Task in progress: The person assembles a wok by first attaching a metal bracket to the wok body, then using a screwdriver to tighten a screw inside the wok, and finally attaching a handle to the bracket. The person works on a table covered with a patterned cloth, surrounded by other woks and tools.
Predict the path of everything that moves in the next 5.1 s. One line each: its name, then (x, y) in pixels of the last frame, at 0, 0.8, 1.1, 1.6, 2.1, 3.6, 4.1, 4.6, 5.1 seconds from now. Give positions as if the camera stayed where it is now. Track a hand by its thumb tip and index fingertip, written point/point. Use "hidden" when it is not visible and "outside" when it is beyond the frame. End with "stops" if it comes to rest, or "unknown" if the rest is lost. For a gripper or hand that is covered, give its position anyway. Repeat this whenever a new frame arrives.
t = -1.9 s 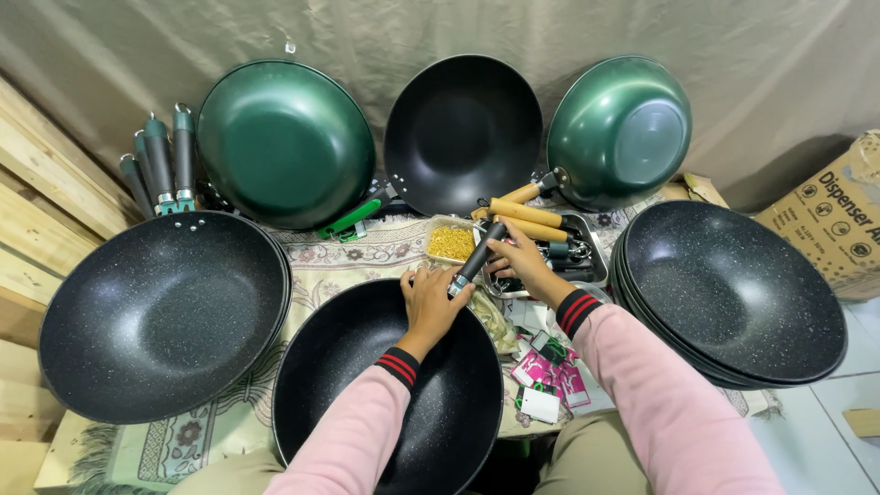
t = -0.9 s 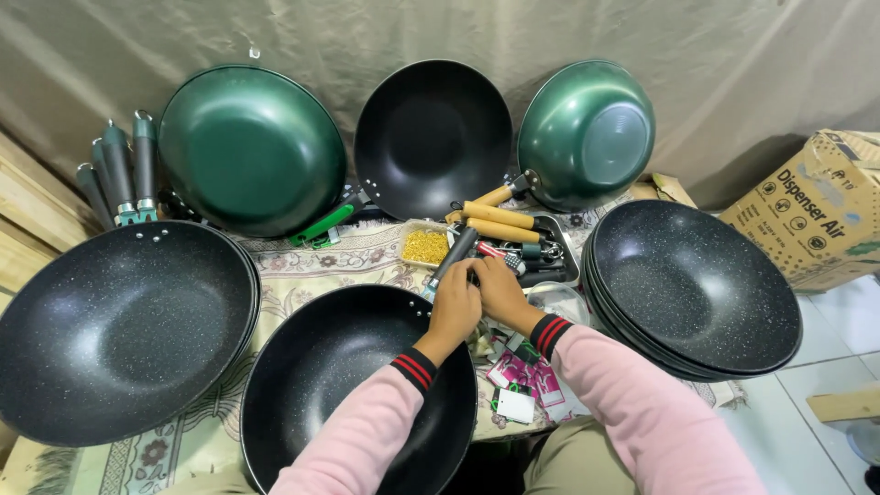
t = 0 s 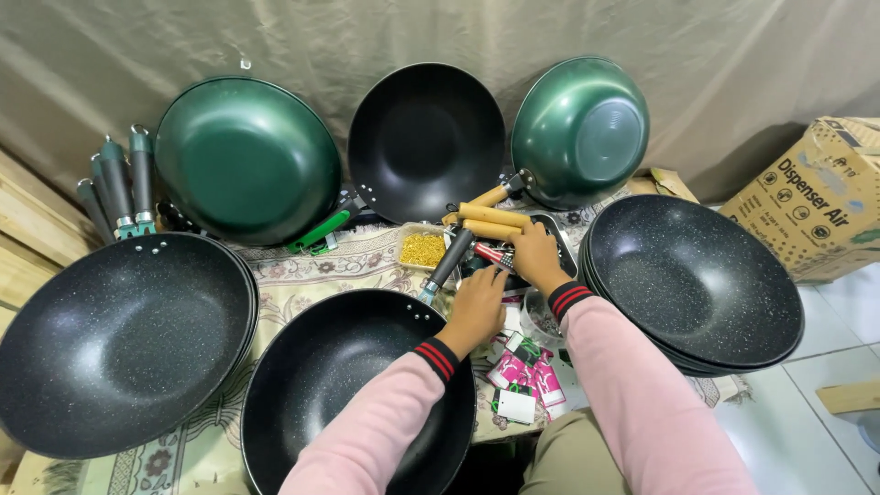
black speckled wok: (357, 399) (357, 399) (360, 402) (361, 413) (361, 413) (363, 403) (354, 421) (343, 440) (346, 439)
dark grey handle grip: (451, 257) (451, 257) (451, 258) (447, 261) (447, 261) (457, 255) (446, 279) (444, 295) (445, 295)
green end cap with long eye bolt: hidden hidden (503, 251) (433, 332) (403, 313) (502, 230) (533, 221) stops
metal tray of handle parts: (521, 253) (513, 252) (504, 262) stops
left hand: (497, 304)/(503, 273) (497, 306)/(504, 280) (448, 298)/(452, 264) (398, 325)/(397, 318) (385, 331)/(389, 330) (469, 257)/(457, 247) (449, 302)/(428, 306) (449, 312)/(425, 323) (451, 315)/(427, 326)
right hand: (516, 253)/(512, 248) (528, 239)/(533, 238) (494, 230)/(496, 236) (409, 321)/(410, 320) (429, 289)/(419, 273) (510, 201)/(503, 205) (552, 195)/(537, 201) (552, 197)/(537, 203) (539, 199)/(526, 204)

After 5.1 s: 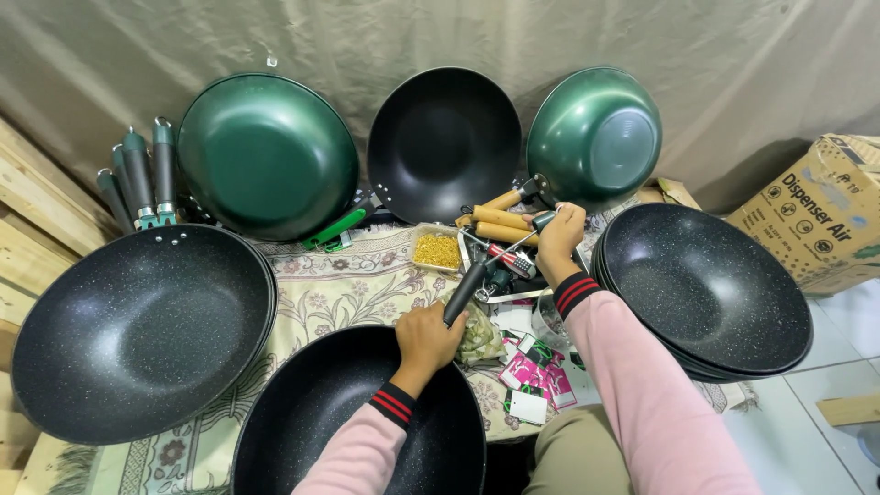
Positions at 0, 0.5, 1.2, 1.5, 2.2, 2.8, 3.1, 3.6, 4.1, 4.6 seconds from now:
green end cap with long eye bolt: (543, 221) (507, 242) (487, 256) stops
right hand: (556, 202)/(543, 206) (516, 223)/(511, 224) (489, 235)/(486, 239) (488, 238)/(486, 239) (501, 244)/(493, 236) (492, 239)/(498, 246) (496, 235)/(495, 247) (491, 240)/(498, 247) (504, 243)/(496, 242) (496, 246)/(492, 240)

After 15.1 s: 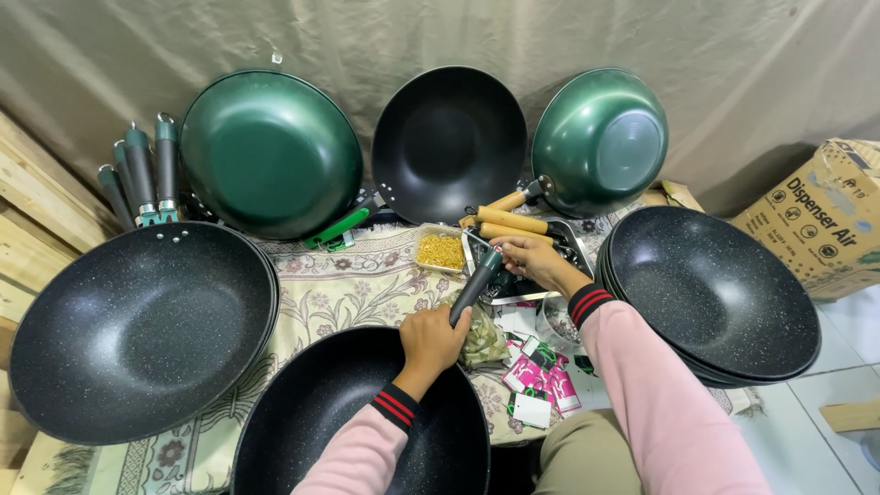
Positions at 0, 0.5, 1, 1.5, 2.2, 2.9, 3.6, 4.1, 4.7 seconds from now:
right hand: (501, 244)/(493, 237) (501, 243)/(491, 241) (492, 240)/(501, 254) (508, 228)/(501, 237) (504, 255)/(495, 237) (493, 244)/(493, 236) (504, 253)/(496, 239) (499, 246)/(495, 247) (493, 238)/(505, 254)

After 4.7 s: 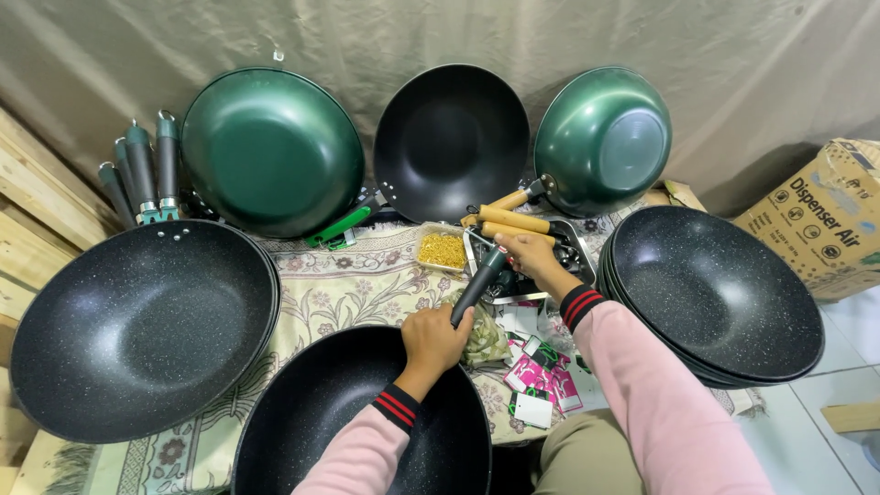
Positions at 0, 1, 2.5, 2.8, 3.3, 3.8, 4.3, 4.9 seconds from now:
right hand: (496, 235)/(507, 252) (505, 253)/(494, 237) (494, 241)/(505, 253) (492, 243)/(509, 254) (492, 244)/(507, 256) (508, 256)/(497, 237) (504, 251)/(492, 238) (504, 249)/(491, 241)

